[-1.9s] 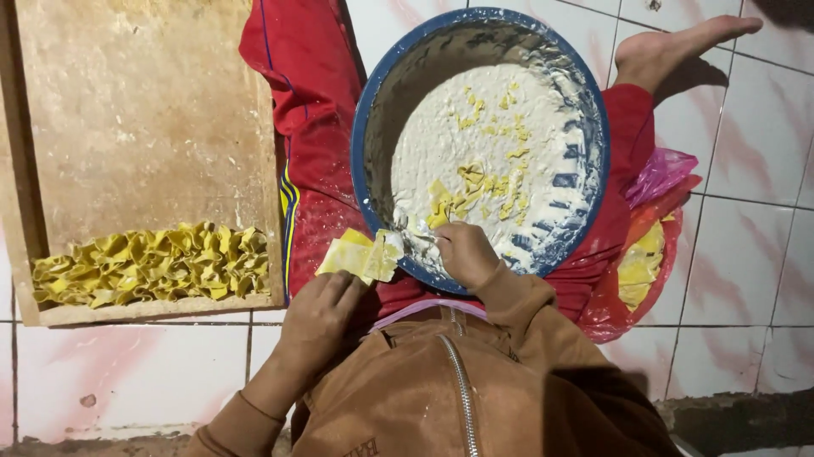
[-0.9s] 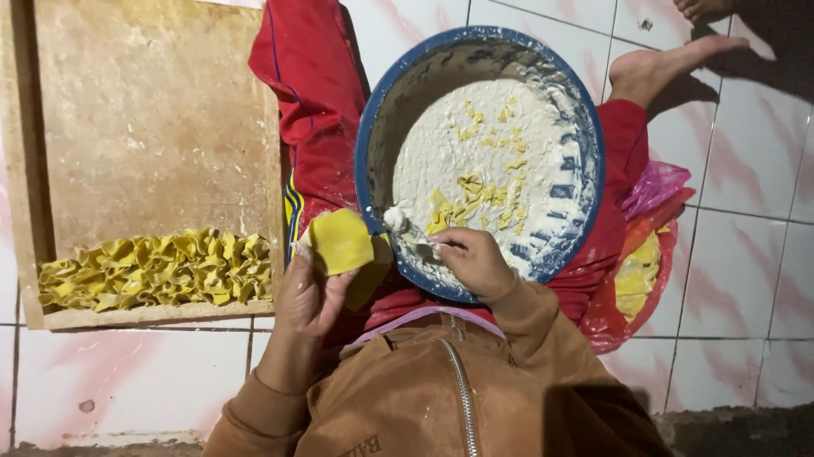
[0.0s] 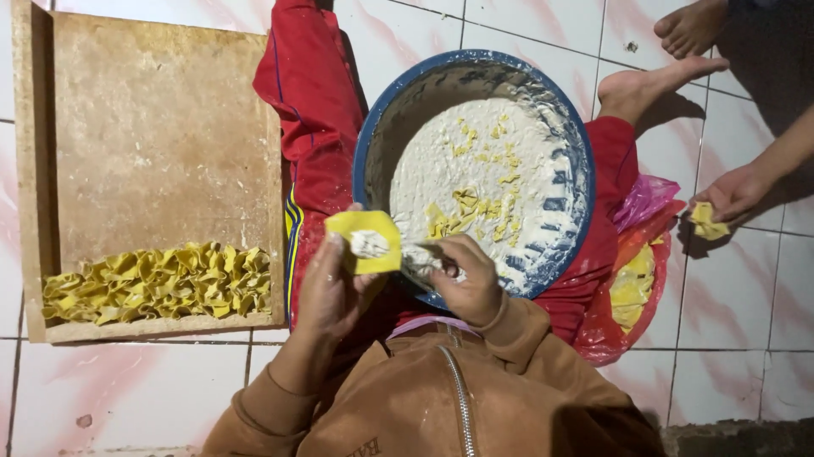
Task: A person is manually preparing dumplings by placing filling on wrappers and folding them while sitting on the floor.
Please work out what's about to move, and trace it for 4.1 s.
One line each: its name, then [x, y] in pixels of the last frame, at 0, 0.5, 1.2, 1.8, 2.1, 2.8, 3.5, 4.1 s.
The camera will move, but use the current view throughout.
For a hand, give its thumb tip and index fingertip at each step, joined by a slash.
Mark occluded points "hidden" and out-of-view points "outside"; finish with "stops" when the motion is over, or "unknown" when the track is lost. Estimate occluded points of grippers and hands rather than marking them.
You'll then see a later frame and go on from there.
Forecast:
metal fork: [430, 261] [417, 256] [406, 261] [427, 232] [414, 249] [425, 237] [445, 251] [452, 256]
yellow dumpling wrapper: [365, 241] [391, 263] [389, 268] [399, 261] [406, 262] [251, 236] [259, 243] [259, 243]
left hand: [340, 234]/[355, 211] [385, 260]/[398, 274] [395, 273]/[392, 247] [389, 264]/[387, 249] [400, 271]/[401, 263] [257, 245]/[247, 239] [293, 274]/[290, 278] [353, 315]/[354, 302]
right hand: [427, 262]/[427, 243] [403, 261]/[397, 237] [404, 260]/[404, 258] [421, 259]/[427, 265] [406, 262]/[411, 261] [433, 258]/[428, 251] [469, 262]/[460, 255] [464, 278]/[462, 284]

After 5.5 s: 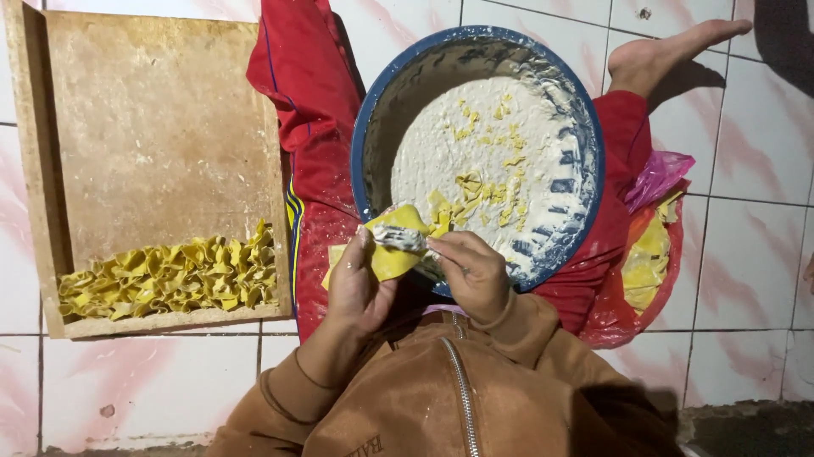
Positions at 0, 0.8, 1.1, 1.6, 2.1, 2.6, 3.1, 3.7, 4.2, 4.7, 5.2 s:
metal fork: [417, 244] [410, 267] [414, 256] [420, 264] [440, 226] [435, 233] [419, 247] [450, 224] [433, 242] [442, 251] [432, 242]
yellow dumpling wrapper: [393, 244] [399, 256] [399, 264] [404, 254] [409, 262] [424, 259] [403, 260] [253, 235] [248, 232] hidden hidden
yellow dumpling wrapper: hidden hidden hidden hidden hidden hidden [337, 284] [337, 284] [349, 284] [341, 286] [333, 266]
left hand: [367, 228]/[386, 219] [387, 232]/[405, 272] [391, 235]/[402, 267] [400, 258]/[405, 251] [397, 259]/[398, 252] [412, 262]/[406, 250] [401, 271]/[392, 246] [255, 238]/[242, 239] [374, 320]/[370, 306] [333, 284]/[339, 283] [322, 270]/[323, 263]
right hand: [440, 252]/[426, 240] [419, 254]/[409, 252] [407, 265]/[404, 241] [418, 255]/[412, 255] [434, 246]/[424, 245] [417, 269]/[425, 246] [419, 256]/[414, 251] [470, 241]/[462, 233] [456, 253]/[446, 251] [448, 254]/[441, 249] [443, 249]/[437, 244]

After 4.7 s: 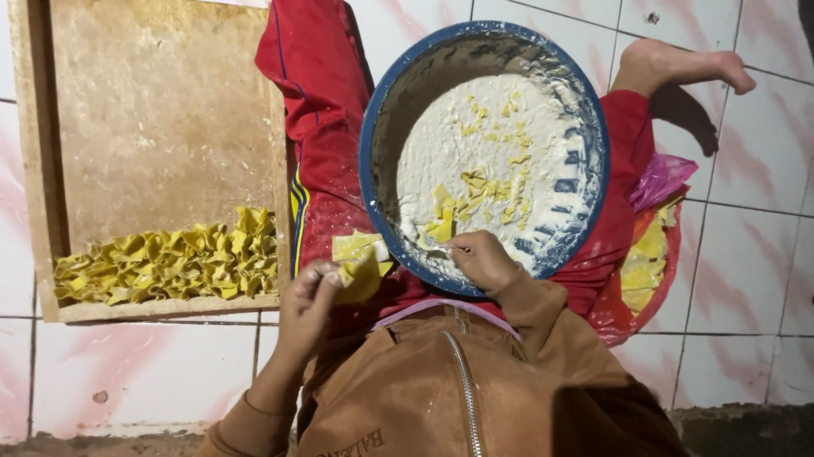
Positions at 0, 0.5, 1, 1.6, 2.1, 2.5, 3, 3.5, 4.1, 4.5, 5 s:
metal fork: [445, 248] [435, 238] [406, 232] [408, 258] [400, 261] [418, 242] [427, 219] [400, 235] [426, 222] [429, 211] [454, 208]
yellow dumpling wrapper: [356, 275] [348, 255] [375, 244] [368, 241] [375, 252] [378, 262] [354, 272] [364, 254] [381, 231] [391, 223] [390, 210]
left hand: [338, 275]/[343, 275] [327, 261]/[328, 255] [348, 235]/[360, 240] [335, 223]/[360, 219] [349, 236]/[361, 239] [382, 272]/[375, 233] [363, 282]/[353, 245] [348, 227]/[364, 232] [357, 233]/[353, 202] [342, 201]/[374, 186] [331, 180]/[371, 166]
right hand: [451, 251]/[444, 246] [445, 245]/[439, 240] [432, 250]/[418, 239] [413, 261]/[408, 244] [402, 257]/[408, 252] [398, 277]/[415, 269] [412, 253]/[411, 231] [417, 248]/[409, 232] [443, 230]/[431, 228] [454, 224]/[445, 214] [460, 223]/[458, 202]

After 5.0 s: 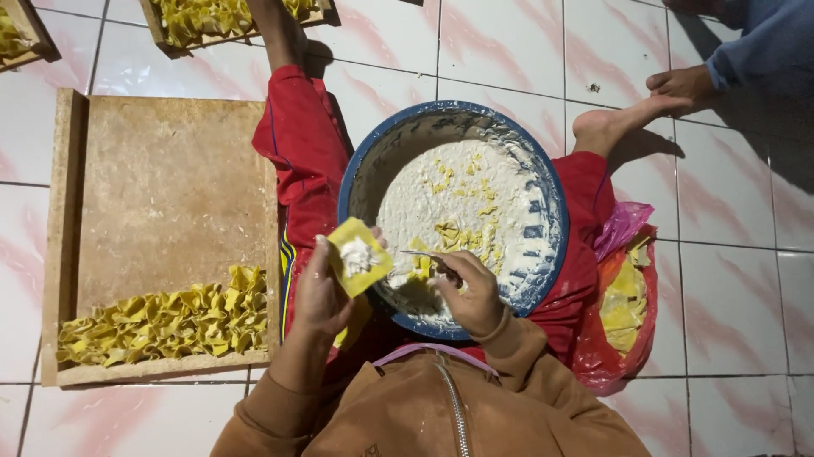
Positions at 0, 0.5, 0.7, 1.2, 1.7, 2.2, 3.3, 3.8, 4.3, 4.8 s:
metal fork: [427, 258] [398, 275] [398, 277] [407, 271] [435, 250] [406, 259] [433, 260] [417, 268] [420, 286] [395, 276]
yellow dumpling wrapper: [357, 256] [389, 267] [388, 272] [398, 279] [403, 276] [410, 271] [220, 287] hidden hidden hidden
yellow dumpling wrapper: hidden [325, 305] [325, 305] [325, 305] [325, 305] [325, 305] [325, 305] [335, 305] [323, 305] [329, 280]
left hand: [317, 239]/[354, 226] [378, 244]/[402, 255] [372, 247]/[402, 255] [393, 275]/[393, 255] [390, 271]/[393, 264] [400, 289]/[404, 264] [231, 286]/[221, 289] [344, 338]/[347, 329] [307, 313]/[311, 310] [324, 268]/[331, 273]
right hand: [434, 271]/[430, 251] [401, 274]/[394, 259] [401, 270]/[393, 262] [404, 268]/[400, 262] [430, 265]/[425, 271] [407, 266]/[407, 266] [430, 272]/[425, 266] [438, 278]/[428, 271] [430, 291]/[426, 290] [415, 290]/[407, 281]

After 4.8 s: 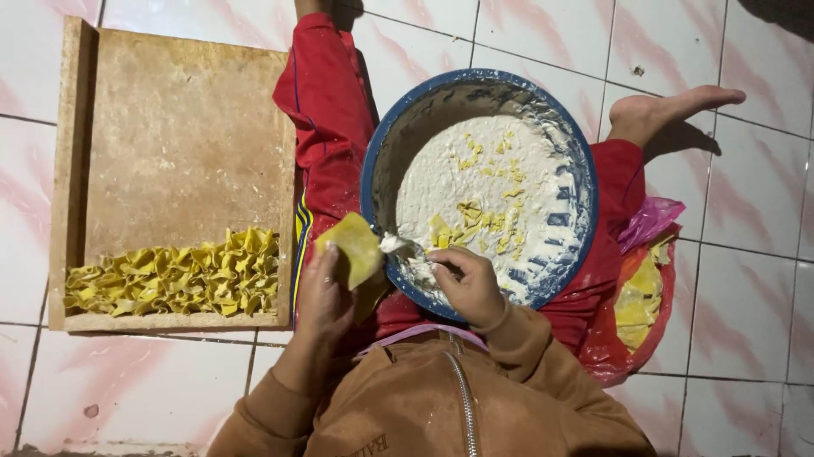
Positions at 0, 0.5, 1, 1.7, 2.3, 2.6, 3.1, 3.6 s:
metal fork: [412, 250] [419, 254] [411, 265] [414, 263] [429, 256] [417, 266] [436, 250] [411, 257]
yellow dumpling wrapper: [350, 249] [355, 234] [409, 250] [399, 261] [406, 264] [405, 256] [414, 255] [401, 267]
left hand: [340, 235]/[346, 241] [326, 222]/[347, 212] [381, 237]/[399, 256] [381, 236]/[407, 237] [399, 260]/[405, 244] [403, 262]/[401, 239] [409, 260]/[407, 244] [409, 279]/[419, 248]
right hand: [431, 266]/[424, 256] [442, 262]/[430, 253] [417, 254]/[417, 249] [406, 263]/[398, 243] [418, 251]/[415, 255] [406, 264]/[408, 253] [422, 257]/[422, 258] [431, 267]/[415, 254]

